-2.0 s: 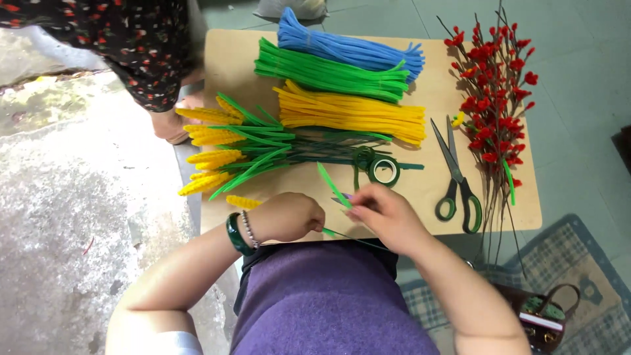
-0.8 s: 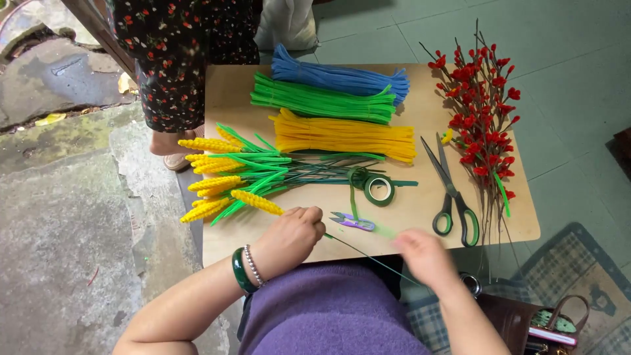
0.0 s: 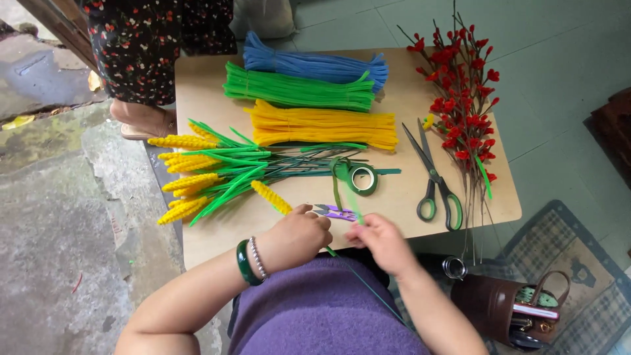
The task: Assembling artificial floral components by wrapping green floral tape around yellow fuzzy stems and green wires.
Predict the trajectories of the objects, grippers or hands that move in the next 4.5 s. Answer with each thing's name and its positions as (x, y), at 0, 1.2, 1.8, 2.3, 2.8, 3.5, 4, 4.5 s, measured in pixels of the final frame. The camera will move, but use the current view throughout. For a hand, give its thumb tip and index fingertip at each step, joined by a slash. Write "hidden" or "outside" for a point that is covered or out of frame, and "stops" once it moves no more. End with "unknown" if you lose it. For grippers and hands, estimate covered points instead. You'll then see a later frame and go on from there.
yellow fuzzy flower on green wire stem: (327, 248) (307, 202) (307, 204) (304, 206) (301, 205) (298, 207) stops
short green pipe cleaner leaf: (354, 204) (330, 188) (310, 191) (294, 193) (286, 189) (285, 183) (300, 182) (302, 181)
left hand: (320, 238)/(319, 245) (320, 206)/(323, 199) (315, 203)/(318, 192) (307, 200)/(307, 189) (300, 196)/(301, 185) (296, 197)/(295, 182) (295, 197)/(296, 184) (299, 201)/(296, 186)
right hand: (354, 227)/(350, 228) (325, 225)/(322, 223) (314, 223)/(314, 227) (329, 216)/(318, 219) (321, 221)/(319, 216) (313, 213)/(312, 216) (319, 213)/(316, 218) (308, 216)/(310, 224)

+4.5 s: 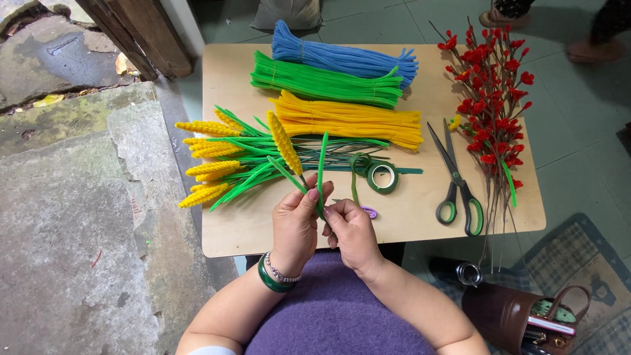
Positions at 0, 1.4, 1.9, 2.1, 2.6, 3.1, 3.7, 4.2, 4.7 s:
short green pipe cleaner leaf: (321, 173) (314, 172) (309, 174) (313, 174) (306, 175) (306, 177) (305, 182) (300, 194) (298, 196)
left hand: (317, 191)/(315, 177) (301, 189)/(310, 178) (311, 193)/(311, 176) (316, 193)/(310, 176) (314, 191)/(307, 176) (309, 192)/(312, 177) (329, 206)/(324, 191) (333, 219)/(327, 206) (329, 217)/(324, 214)
right hand: (325, 208)/(326, 216) (321, 216)/(323, 219) (319, 218)/(321, 219) (321, 218)/(322, 218) (317, 218)/(313, 214) (316, 214)/(317, 221) (328, 215)/(326, 218) (324, 220)/(322, 223) (330, 237)/(324, 222)

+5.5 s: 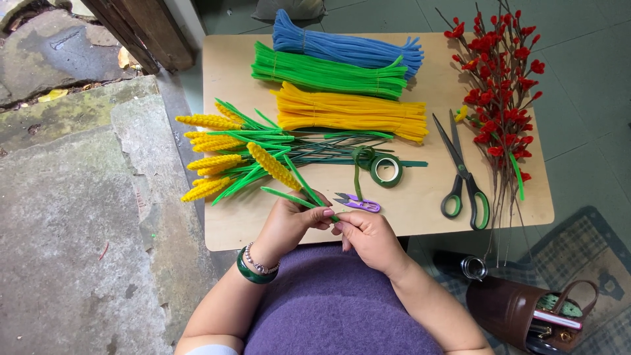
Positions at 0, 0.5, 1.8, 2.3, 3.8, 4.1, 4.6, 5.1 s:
yellow fuzzy flower on green wire stem: (317, 205) (319, 206) (318, 209) (318, 208) (333, 221) (335, 218) (313, 196) (260, 175)
left hand: (334, 210)/(331, 207) (333, 212)/(332, 211) (331, 215)/(326, 212) (334, 214)/(328, 212) (333, 221)/(334, 228) (329, 216)/(330, 223) (305, 200)/(314, 197) (253, 179)/(261, 179)
right hand: (338, 223)/(328, 222) (339, 225)/(333, 227) (339, 223)/(330, 216) (336, 224)/(331, 226) (342, 227)/(339, 231) (347, 208)/(343, 206) (412, 185)/(412, 170) (401, 183)/(396, 175)

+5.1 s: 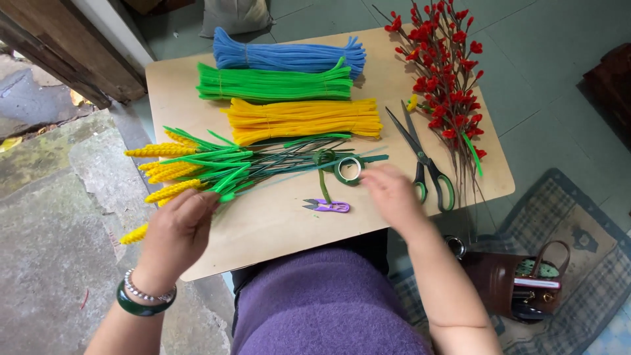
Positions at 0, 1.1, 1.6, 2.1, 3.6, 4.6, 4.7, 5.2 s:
yellow fuzzy flower on green wire stem: (221, 198) (284, 193) (298, 193) (306, 198) (311, 207) (313, 207) (313, 208) (321, 224)
green floral tape roll: (349, 171) (355, 157) (341, 183) stops
left hand: (214, 203)/(222, 202) (280, 196)/(287, 201) (294, 196)/(301, 201) (303, 203)/(309, 209) (306, 212)/(305, 205) (305, 208)/(312, 204) (305, 209)/(313, 207) (314, 226)/(318, 229)
right hand: (365, 181)/(359, 174) (313, 172)/(310, 170) (309, 191)/(307, 189) (314, 198)/(316, 195) (313, 204)/(319, 197) (318, 210)/(318, 206) (319, 210)/(319, 207) (318, 213)/(315, 211)

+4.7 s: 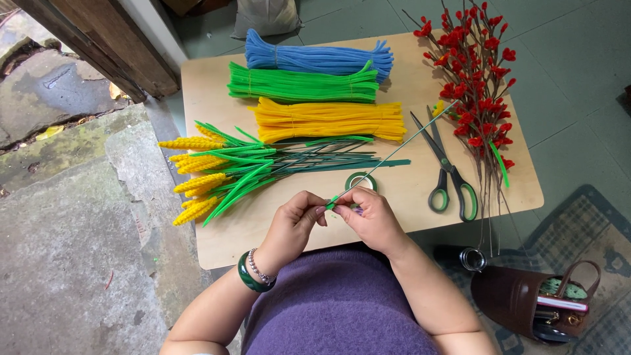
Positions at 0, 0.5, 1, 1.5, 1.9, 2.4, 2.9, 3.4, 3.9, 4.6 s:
yellow fuzzy flower on green wire stem: (329, 205) (336, 221) (336, 235) (330, 218) (335, 224) (333, 231) (323, 221) (325, 225) (324, 224) (322, 214)
left hand: (322, 205)/(329, 204) (330, 223)/(334, 226) (331, 235)/(331, 239) (325, 221)/(328, 223) (327, 227)/(323, 229) (326, 233)/(320, 235) (318, 220)/(315, 222) (319, 227)/(316, 221) (319, 228)/(317, 222) (319, 220)/(319, 222)
right hand: (335, 207)/(335, 204) (334, 210)/(331, 208) (345, 214)/(334, 210) (351, 196)/(343, 186) (339, 209)/(325, 206) (336, 222)/(340, 212) (330, 219)/(329, 218) (331, 217)/(326, 218) (324, 214)/(320, 213) (319, 187)/(319, 181)

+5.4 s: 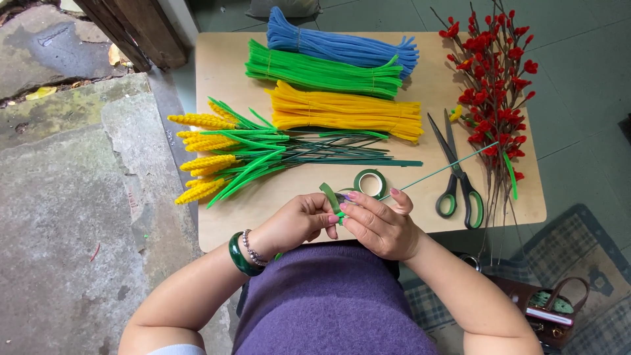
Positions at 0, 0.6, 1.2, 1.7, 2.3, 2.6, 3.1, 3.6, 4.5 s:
yellow fuzzy flower on green wire stem: (338, 216) (337, 215) (337, 214) (335, 214) (337, 218) (333, 218) (317, 233) (275, 173) (344, 124)
left hand: (338, 219)/(336, 222) (340, 221)/(340, 221) (336, 221)/(335, 221) (330, 217)/(329, 219) (328, 222)/(329, 228) (324, 220)/(320, 222) (312, 227)/(307, 233) (283, 182)/(279, 189) (408, 182)/(432, 143)
right hand: (348, 223)/(344, 222) (342, 212)/(349, 215) (341, 217)/(336, 212) (339, 212)/(337, 213) (343, 235)/(342, 239) (341, 231)/(338, 231) (325, 237)/(316, 216) (335, 262)/(338, 243) (363, 171)/(363, 160)

